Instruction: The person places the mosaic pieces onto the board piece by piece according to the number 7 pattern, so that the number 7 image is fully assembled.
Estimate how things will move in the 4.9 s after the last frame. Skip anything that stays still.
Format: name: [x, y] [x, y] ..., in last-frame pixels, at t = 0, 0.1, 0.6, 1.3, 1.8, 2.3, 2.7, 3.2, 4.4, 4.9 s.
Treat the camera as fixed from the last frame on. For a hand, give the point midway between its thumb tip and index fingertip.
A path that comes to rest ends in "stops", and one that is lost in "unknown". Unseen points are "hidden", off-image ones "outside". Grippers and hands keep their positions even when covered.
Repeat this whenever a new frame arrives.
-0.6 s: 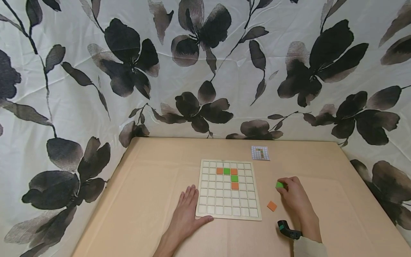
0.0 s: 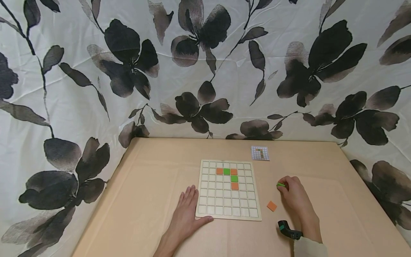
green square mosaic tile: [281, 185] [281, 184] [275, 182] [268, 181] [263, 182] [258, 183] [255, 183] [250, 185] [237, 191] [236, 192]
right hand: [279, 188] [279, 187] [274, 184] [268, 183] [264, 182] [258, 184] [256, 185] [251, 185] [238, 191] [236, 192]

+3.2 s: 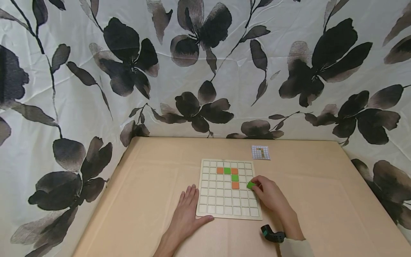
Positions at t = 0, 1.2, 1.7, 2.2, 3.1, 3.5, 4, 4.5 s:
green square mosaic tile: [250, 186] [237, 192] stops
right hand: [251, 186] [238, 192] stops

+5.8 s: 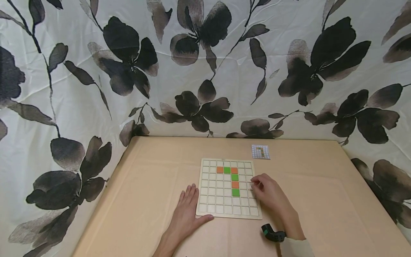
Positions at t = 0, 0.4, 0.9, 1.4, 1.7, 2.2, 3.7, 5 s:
right hand: [251, 185] [257, 185] [260, 186] [262, 193] [262, 198] [264, 202] stops

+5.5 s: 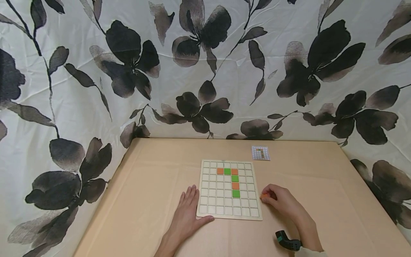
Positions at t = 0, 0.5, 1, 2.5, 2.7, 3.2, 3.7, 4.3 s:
orange square mosaic tile: [265, 196] [261, 197] [256, 196] [241, 200] [238, 201] [237, 202] [237, 202] hidden
right hand: [262, 199] [258, 199] [255, 198] [240, 201] [239, 202] stops

